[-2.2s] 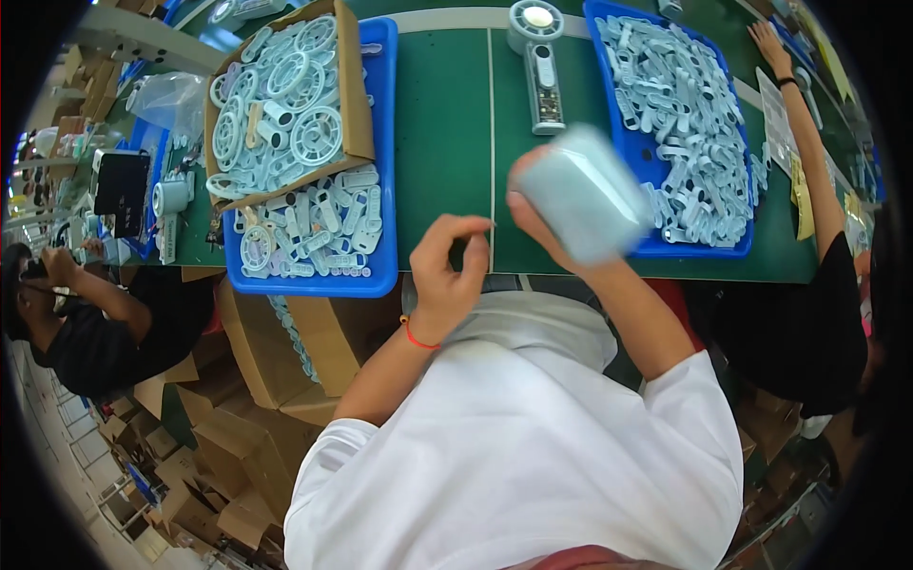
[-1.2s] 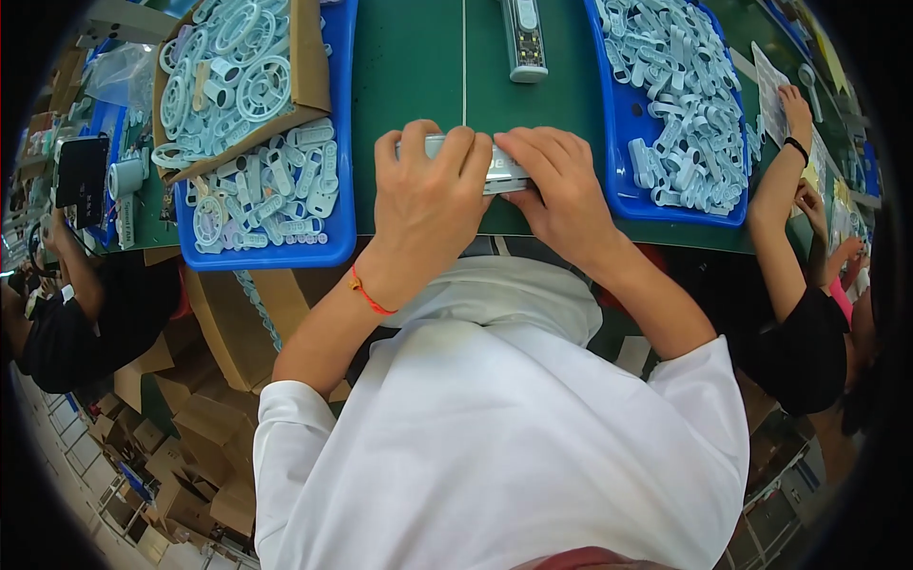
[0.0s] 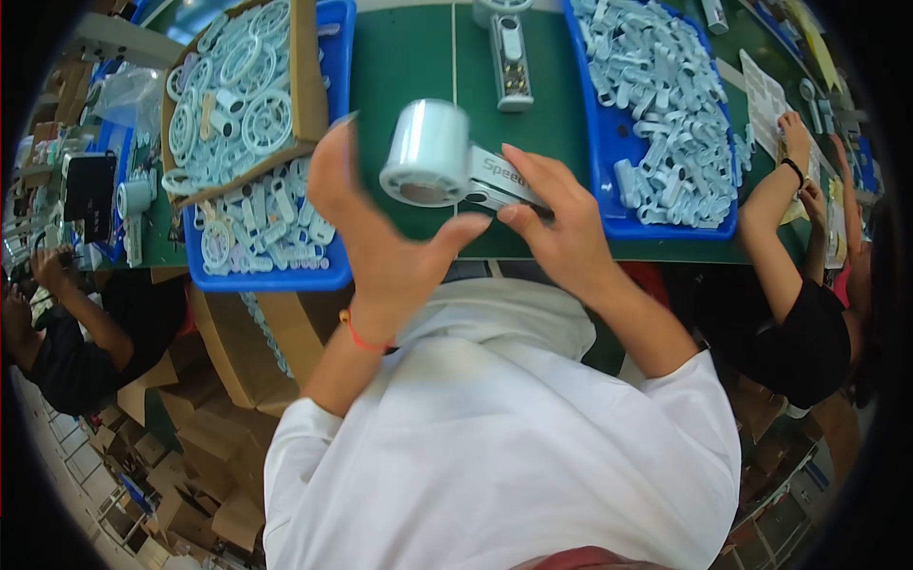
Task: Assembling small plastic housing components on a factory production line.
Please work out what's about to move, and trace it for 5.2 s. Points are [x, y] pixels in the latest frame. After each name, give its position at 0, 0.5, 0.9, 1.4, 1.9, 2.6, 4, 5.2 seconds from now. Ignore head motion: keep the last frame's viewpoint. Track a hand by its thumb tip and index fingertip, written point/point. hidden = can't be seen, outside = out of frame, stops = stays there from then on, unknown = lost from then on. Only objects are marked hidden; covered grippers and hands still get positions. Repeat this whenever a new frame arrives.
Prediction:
light blue handheld fan: [456, 164] outside outside stops
light blue handheld fan: hidden outside outside hidden [475, 148] [491, 145] [463, 200] outside
small light blue handle cover: hidden hidden [546, 194] [538, 150] [507, 184] [504, 192] [482, 221] [484, 32]
left hand: [466, 213]/[438, 138] outside outside unknown
right hand: [499, 211]/[497, 149] [624, 175]/[619, 144] [569, 188]/[568, 166] [545, 168]/[542, 127] [513, 191]/[509, 160] [507, 188]/[517, 173] [502, 227]/[483, 172] [619, 159]/[613, 135]

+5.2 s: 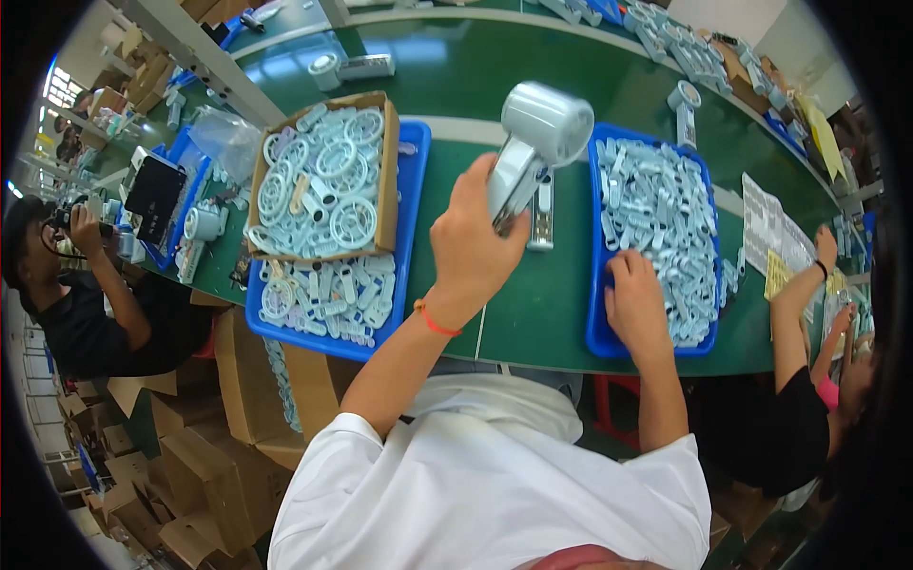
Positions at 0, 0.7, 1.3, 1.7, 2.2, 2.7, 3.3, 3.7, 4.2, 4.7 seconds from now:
light blue handheld fan: [531, 150] [518, 56] [518, 56] hidden hidden hidden hidden hidden hidden hidden
light blue handheld fan: [349, 67] [351, 74] [401, 158] [474, 286] [519, 274] [525, 276] [617, 318] [471, 307] [486, 308] [488, 301]
small light blue handle cover: [525, 185] [516, 57] hidden hidden hidden hidden hidden hidden hidden hidden
small light blue handle cover: hidden [623, 262] [545, 287] [536, 306] [532, 306] [529, 311] [517, 317] [509, 321] [500, 325] [509, 247]
left hand: [524, 201]/[491, 149] [394, 56]/[366, 84] outside [511, 323]/[478, 283] [539, 336]/[509, 266] [526, 327]/[505, 266] [485, 311]/[461, 266] [518, 365]/[515, 328] [481, 322]/[494, 290] [484, 325]/[494, 289]
right hand: [616, 291]/[613, 271] [622, 270]/[623, 253] [540, 297]/[529, 274] [538, 314]/[534, 287] [535, 314]/[541, 288] [531, 312]/[534, 292] [534, 314]/[541, 281] [494, 315]/[492, 271] [506, 330]/[506, 289] [508, 330]/[504, 286]

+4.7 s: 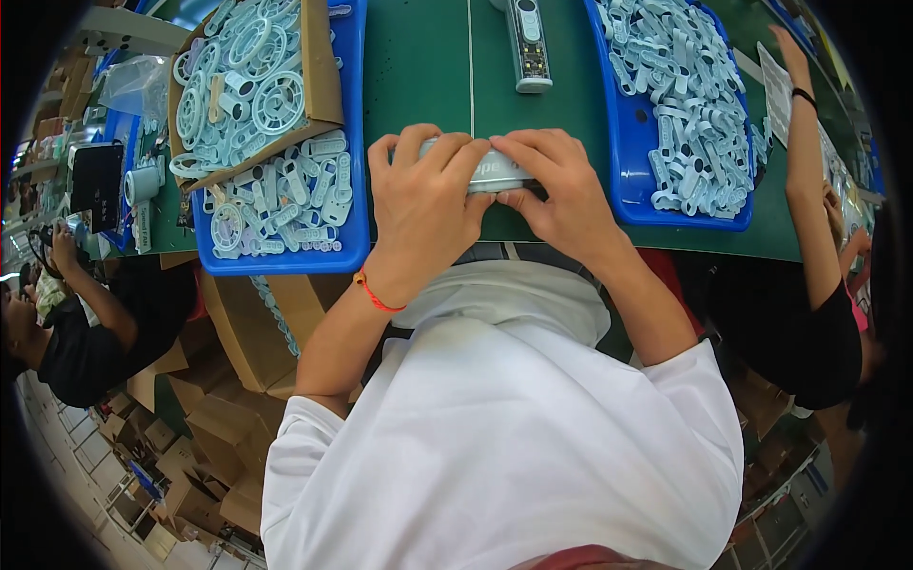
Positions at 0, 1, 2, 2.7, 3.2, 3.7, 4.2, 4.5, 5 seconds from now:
light blue handheld fan: [478, 164] outside outside outside hidden hidden hidden hidden hidden
light blue handheld fan: outside outside hidden [495, 130] [524, 123] [530, 122] [549, 133] [583, 154] [469, 172]
small light blue handle cover: [495, 92] outside outside hidden hidden hidden hidden hidden hidden
small light blue handle cover: hidden [653, 134] [623, 150] [561, 167] [543, 173] [537, 173] [545, 183] [521, 187] [485, 192]
left hand: [479, 198]/[484, 150] outside unknown
right hand: [510, 201]/[497, 145] [671, 148]/[661, 137] [622, 153]/[624, 136] [572, 184]/[562, 138] [545, 178]/[545, 149] [538, 175]/[548, 161] [514, 180]/[507, 133] [509, 154]/[519, 131] [508, 200]/[485, 135]

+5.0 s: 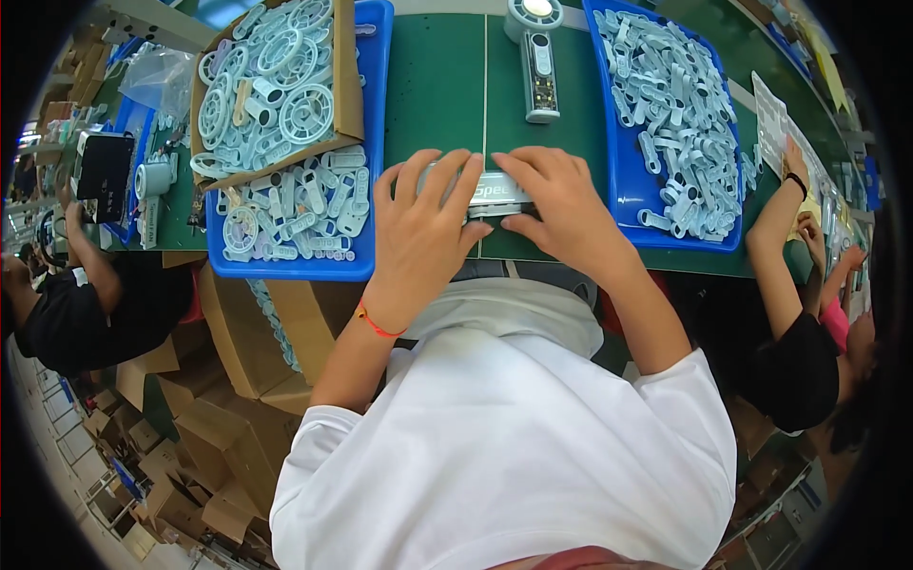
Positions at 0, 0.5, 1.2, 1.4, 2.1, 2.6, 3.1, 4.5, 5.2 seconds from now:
light blue handheld fan: [482, 191] [480, 189] outside outside outside outside hidden hidden hidden
light blue handheld fan: outside outside outside outside outside [469, 157] [496, 147] [505, 148] [505, 156]
small light blue handle cover: [494, 211] [494, 118] outside outside outside hidden hidden hidden hidden
small light blue handle cover: hidden hidden hidden hidden hidden [538, 191] [523, 185] [522, 186] [514, 194]
left hand: [485, 232]/[479, 174] [476, 218]/[485, 172] [518, 1]/outside outside unknown
right hand: [514, 220]/[496, 157] [511, 221]/[503, 170] [648, 156]/[657, 143] [641, 172]/[640, 150] [559, 230]/[550, 202] [544, 202]/[537, 168] [532, 196]/[535, 174] [528, 192]/[536, 186] [520, 196]/[524, 168]

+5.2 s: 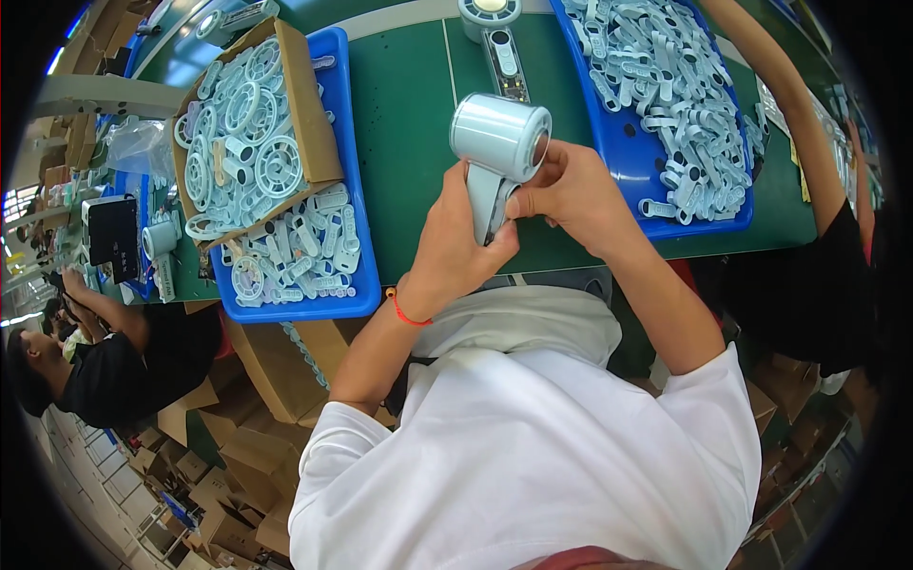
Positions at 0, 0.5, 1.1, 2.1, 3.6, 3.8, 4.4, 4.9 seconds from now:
light blue handheld fan: [495, 160] [591, 191] [479, 191] outside hidden hidden hidden hidden
light blue handheld fan: [234, 20] [234, 20] [234, 20] [234, 20] [477, 164] [483, 162] [499, 159] [508, 158]
small light blue handle cover: [502, 205] [501, 210] [499, 216] outside hidden hidden hidden hidden
left hand: [507, 226]/[476, 158] [478, 217]/[463, 181] [489, 229]/[482, 172] outside [510, 229]/[467, 156] [521, 233]/[469, 155] [520, 226]/[472, 156] [526, 232]/[497, 166]
right hand: [507, 208]/[509, 175] [519, 196]/[544, 158] [522, 223]/[495, 169] [669, 111]/[653, 80] [518, 210]/[509, 172] [523, 210]/[518, 177] [518, 205]/[524, 187] [500, 215]/[503, 152]

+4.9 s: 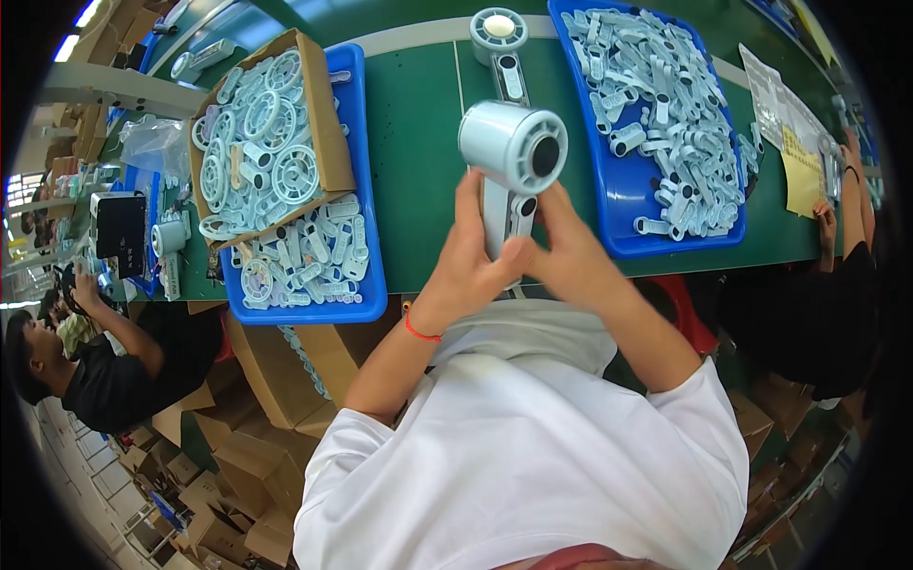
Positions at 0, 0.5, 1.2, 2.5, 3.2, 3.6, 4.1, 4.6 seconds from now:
light blue handheld fan: [511, 174] [498, 216] [505, 213] [638, 234] [489, 208] [490, 206] [462, 141] outside
small light blue handle cover: [524, 218] [516, 240] [516, 240] hidden hidden hidden [461, 197] outside
left hand: [526, 244]/[500, 181] [504, 247]/[506, 195] [497, 245]/[508, 200] [444, 228]/[445, 221] [498, 241]/[496, 197] [494, 237]/[493, 195] [517, 219]/[468, 157] outside
right hand: [502, 227]/[506, 168] [526, 254]/[511, 196] [530, 244]/[523, 196] [515, 213]/[521, 208] [526, 236]/[511, 195] [528, 234]/[511, 193] [551, 216]/[535, 161] [645, 143]/[630, 110]

